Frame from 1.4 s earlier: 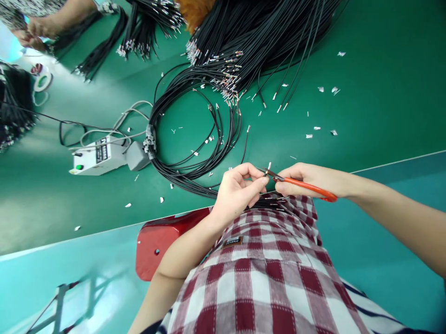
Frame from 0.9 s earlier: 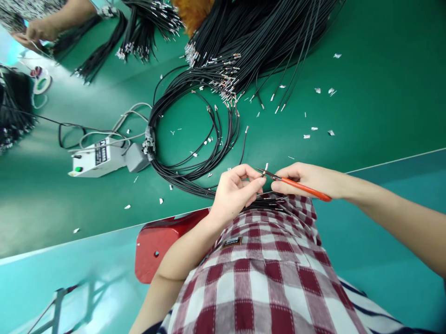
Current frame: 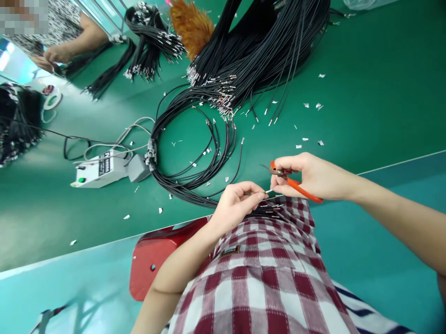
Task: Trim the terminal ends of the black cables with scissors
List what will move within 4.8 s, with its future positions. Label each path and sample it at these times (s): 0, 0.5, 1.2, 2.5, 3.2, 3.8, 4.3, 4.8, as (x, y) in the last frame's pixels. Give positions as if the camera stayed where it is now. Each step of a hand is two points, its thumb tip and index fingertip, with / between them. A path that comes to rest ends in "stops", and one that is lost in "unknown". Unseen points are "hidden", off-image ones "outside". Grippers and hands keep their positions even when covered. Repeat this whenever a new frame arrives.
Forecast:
orange-handled scissors: (289, 181) (288, 191) (295, 182) (291, 182) (290, 173) (283, 174) stops
black cable with metal terminals: (266, 192) (272, 204) (273, 204) (262, 186) (261, 185) (259, 184) stops
left hand: (271, 192)/(265, 200) (278, 206)/(271, 211) (270, 204)/(270, 209) (264, 188)/(260, 193) (265, 185)/(258, 193) (262, 183)/(257, 190) (263, 186)/(256, 189) (261, 182)/(256, 189)
right hand: (274, 188)/(279, 187) (278, 202)/(284, 200) (280, 205)/(287, 194) (266, 189)/(277, 186) (269, 178)/(276, 180) (266, 180)/(272, 177) stops

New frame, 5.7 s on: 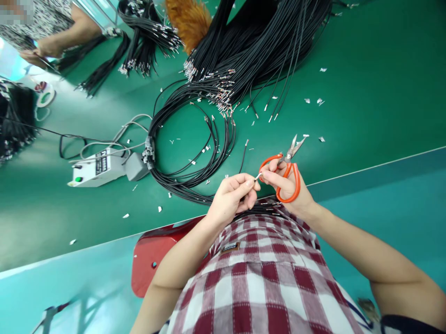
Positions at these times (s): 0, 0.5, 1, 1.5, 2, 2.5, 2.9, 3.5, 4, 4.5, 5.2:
orange-handled scissors: (286, 167) (286, 162) (283, 162) (280, 177) (276, 190) (278, 188) (278, 191) (289, 170) (290, 168) (295, 164) (286, 200)
black cable with metal terminals: (256, 178) (254, 176) (252, 176) (249, 172) (252, 174) (254, 177) (256, 178) (260, 181) (261, 182) (261, 181) (271, 198)
left hand: (259, 177)/(258, 188) (257, 177)/(252, 183) (253, 175)/(255, 183) (250, 171)/(252, 180) (255, 174)/(255, 182) (257, 175)/(256, 184) (258, 176)/(257, 184) (265, 182)/(259, 190) (262, 185)/(260, 191) (264, 180)/(262, 189) (277, 204)/(270, 209)
right hand: (262, 172)/(272, 172) (260, 170)/(271, 168) (257, 169)/(271, 169) (264, 176)/(269, 184) (255, 196)/(275, 197) (257, 197)/(281, 195) (259, 197)/(281, 200) (263, 179)/(277, 176) (264, 178)/(277, 172) (267, 174)/(280, 172) (282, 199)/(283, 201)

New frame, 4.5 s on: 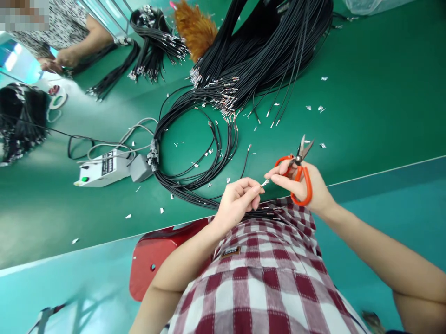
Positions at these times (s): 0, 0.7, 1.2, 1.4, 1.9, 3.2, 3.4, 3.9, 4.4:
orange-handled scissors: (296, 169) (287, 204) (296, 188) (296, 195) (294, 177) (283, 168) (310, 133) (294, 167) (284, 186)
black cable with metal terminals: (262, 185) (272, 202) (276, 209) (277, 209) (264, 188) (267, 197) (264, 184) (261, 181) (265, 188)
left hand: (266, 184)/(263, 193) (278, 208)/(271, 213) (275, 208)/(272, 218) (276, 208)/(272, 218) (267, 189)/(261, 197) (270, 195)/(264, 204) (268, 188)/(264, 193) (268, 183)/(258, 188) (266, 194)/(266, 197)
right hand: (269, 179)/(281, 176) (283, 203)/(284, 206) (283, 206)/(285, 201) (284, 206)/(287, 204) (269, 188)/(281, 181) (261, 172)/(273, 167) (285, 134)/(294, 137) (268, 175)/(278, 171) (275, 187)/(278, 188)

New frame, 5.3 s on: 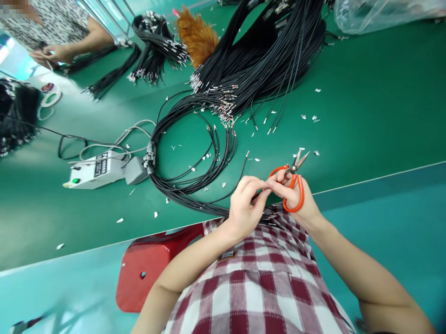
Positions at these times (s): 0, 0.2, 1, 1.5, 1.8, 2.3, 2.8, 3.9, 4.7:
orange-handled scissors: (291, 179) (292, 181) (289, 179) (290, 180) (297, 187) (283, 217) (282, 216) (294, 170) (296, 167)
black cable with metal terminals: (265, 188) (264, 189) (264, 190) (263, 190) (261, 186) (260, 186) (262, 187) (207, 164) hidden
left hand: (268, 192)/(270, 188) (262, 187)/(261, 190) (270, 194)/(268, 185) (262, 186)/(257, 191) (260, 184)/(255, 188) (260, 183)/(255, 188) (260, 187)/(257, 191) (216, 169)/(217, 172) (268, 202)/(267, 203)
right hand: (267, 183)/(279, 182) (268, 183)/(280, 182) (268, 183)/(277, 182) (266, 183)/(276, 182) (284, 182)/(280, 193) (268, 206)/(277, 231) (276, 201)/(281, 230) (292, 157)/(275, 172) (281, 160)/(277, 169)

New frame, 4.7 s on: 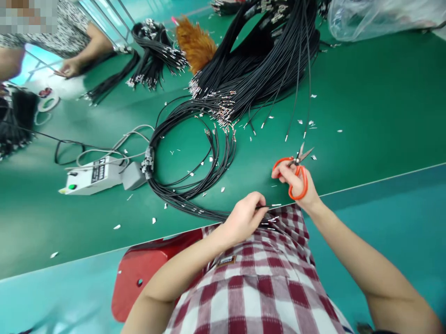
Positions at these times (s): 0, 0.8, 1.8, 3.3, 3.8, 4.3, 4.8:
orange-handled scissors: (294, 172) (281, 195) (282, 191) (282, 221) (295, 215) (282, 191) (280, 190)
black cable with metal terminals: (268, 207) (259, 195) (254, 194) (261, 218) (256, 202) (255, 197) (256, 199)
left hand: (267, 207)/(266, 207) (259, 196)/(261, 199) (257, 191)/(254, 200) (257, 216)/(260, 222) (254, 204)/(254, 205) stops
right hand: (280, 165)/(275, 173) (264, 197)/(269, 197) (262, 193)/(270, 192) (268, 237)/(286, 223) (296, 221)/(289, 229) (259, 195)/(266, 194) (261, 194)/(267, 192)

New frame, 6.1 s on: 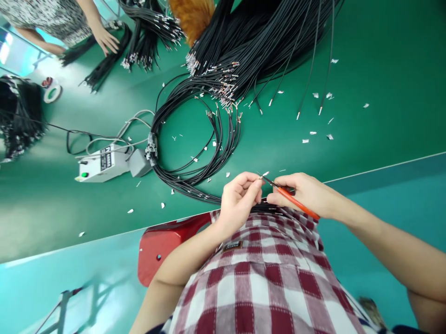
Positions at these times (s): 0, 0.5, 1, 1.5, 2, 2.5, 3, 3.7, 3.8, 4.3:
orange-handled scissors: (287, 195) (286, 195) (299, 180) (291, 185) (290, 195) (290, 187) (294, 200) (286, 196) (285, 197) (290, 195)
black cable with metal terminals: (262, 177) (263, 178) (265, 181) (276, 195) (278, 206) (271, 198) (261, 178) (264, 182) (265, 182) (259, 177)
left hand: (267, 179)/(262, 184) (266, 181)/(262, 187) (269, 181)/(267, 190) (274, 194)/(271, 205) (280, 204)/(273, 215) (269, 201)/(272, 206) (265, 178)/(263, 188) (271, 182)/(263, 192) (270, 183)/(263, 192) (265, 178)/(262, 187)
right hand: (263, 200)/(283, 202) (264, 198)/(286, 202) (277, 188)/(287, 188) (281, 189)/(284, 189) (281, 205)/(286, 202) (276, 205)/(282, 196) (273, 201)/(288, 199) (263, 202)/(286, 203) (263, 201)/(288, 201) (268, 197)/(281, 198)

